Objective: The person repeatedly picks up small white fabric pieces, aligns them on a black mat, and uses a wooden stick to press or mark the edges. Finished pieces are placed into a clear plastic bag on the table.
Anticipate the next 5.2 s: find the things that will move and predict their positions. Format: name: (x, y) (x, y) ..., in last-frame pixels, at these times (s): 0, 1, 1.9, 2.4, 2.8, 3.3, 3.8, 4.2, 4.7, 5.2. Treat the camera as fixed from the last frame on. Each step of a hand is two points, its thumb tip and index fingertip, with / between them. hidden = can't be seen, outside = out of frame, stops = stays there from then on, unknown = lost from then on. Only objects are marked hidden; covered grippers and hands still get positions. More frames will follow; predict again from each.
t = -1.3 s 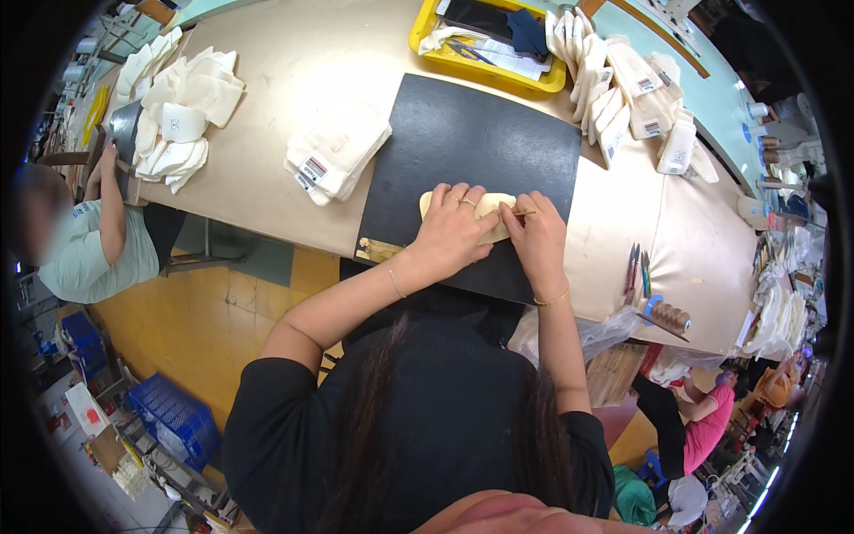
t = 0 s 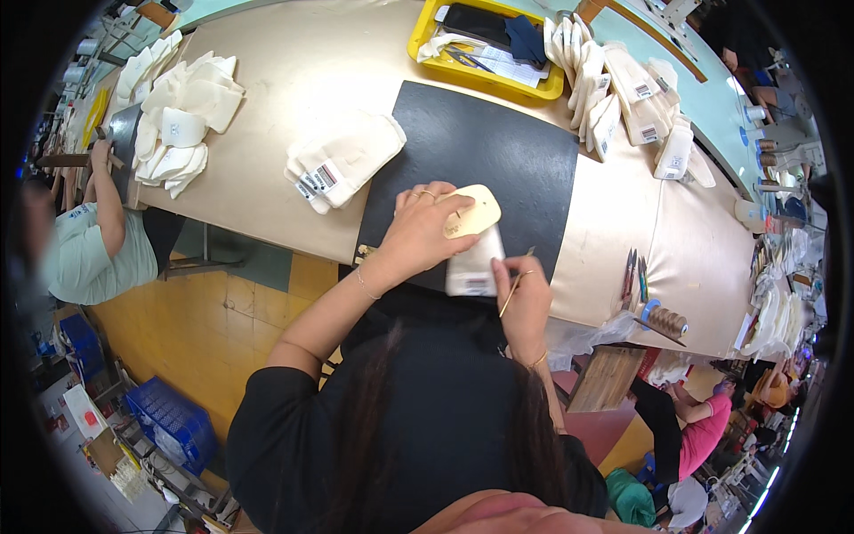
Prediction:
pale yellow oval template: (456, 218) (458, 207) (456, 222) (454, 222) (454, 220) (451, 215) (451, 212) (450, 228) (347, 149) (480, 215)
thin wooden stick: (515, 283) (527, 270) (516, 271) (538, 234) (512, 217) hidden hidden hidden hidden (573, 245)
white labeled fabric piece: (474, 262) hidden (463, 219) (462, 218) (462, 216) (459, 219) (457, 223) (455, 225) (357, 149) (395, 194)
white labeled fabric piece: hidden hidden hidden hidden hidden hidden hidden hidden (600, 122) (552, 196)
small stack of white labeled fabric pieces: (604, 127) (604, 127) (604, 127) (604, 127) (604, 127) (604, 127) (604, 127) (604, 127) (601, 125) (551, 206)
left hand: (471, 239)/(468, 203) (456, 240)/(483, 211) (464, 251)/(480, 220) (465, 251)/(479, 219) (465, 252)/(480, 221) (459, 251)/(473, 221) (460, 249)/(473, 220) (458, 257)/(470, 223) (351, 172)/(343, 136) (477, 249)/(486, 205)
right hand: (499, 261)/(512, 264) (516, 253)/(518, 236) (507, 245)/(506, 233) (513, 216)/(511, 216) (490, 215)/(497, 218) (483, 221)/(490, 220) (483, 220)/(489, 221) (546, 194)/(552, 186) (584, 130)/(610, 118) (572, 222)/(579, 227)

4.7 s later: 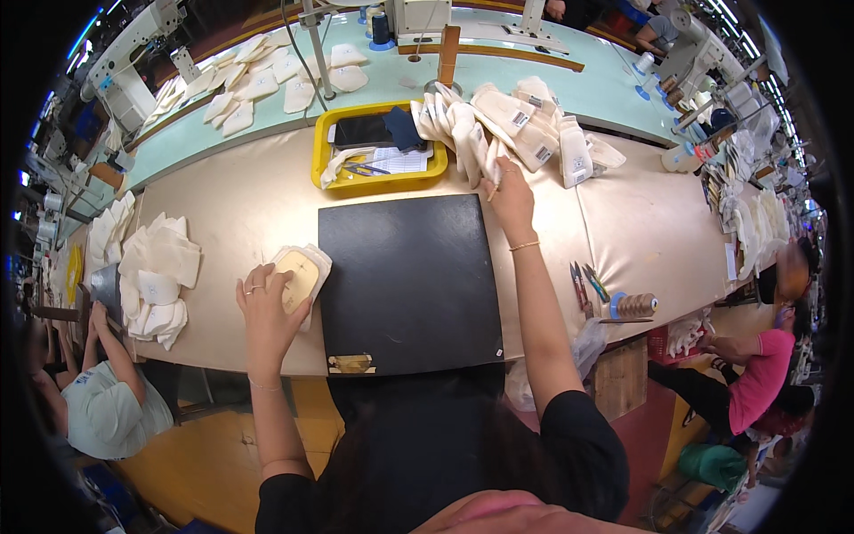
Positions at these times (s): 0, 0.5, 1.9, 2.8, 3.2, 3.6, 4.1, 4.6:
pale yellow oval template: (292, 282) (413, 300) (403, 326) (409, 318) (408, 318) (408, 320) (411, 318) (344, 310)
thin wooden stick: hidden (513, 288) (483, 318) (481, 302) (458, 301) (450, 303) (463, 301) (506, 230)
white labeled fabric piece: (303, 278) (341, 307) (341, 307) (341, 307) (341, 307) (341, 307) (341, 307) hidden
white labeled fabric piece: (495, 168) (476, 255) (414, 319) (417, 313) (415, 313) (414, 314) (416, 312) (347, 297)
small stack of white labeled fabric pieces: (495, 171) (476, 265) (468, 242) stops
left hand: (302, 300)/(286, 272) (422, 328)/(414, 290) (424, 348)/(420, 313) (429, 340)/(427, 310) (430, 339)/(430, 308) (431, 340)/(430, 310) (433, 342)/(431, 308) (361, 327)/(353, 298)
right hand: (485, 182)/(502, 159) (502, 269)/(512, 269) (465, 312)/(463, 298) (463, 298)/(460, 293) (445, 302)/(448, 301) (441, 304)/(448, 304) (443, 297)/(458, 304) (484, 234)/(491, 213)

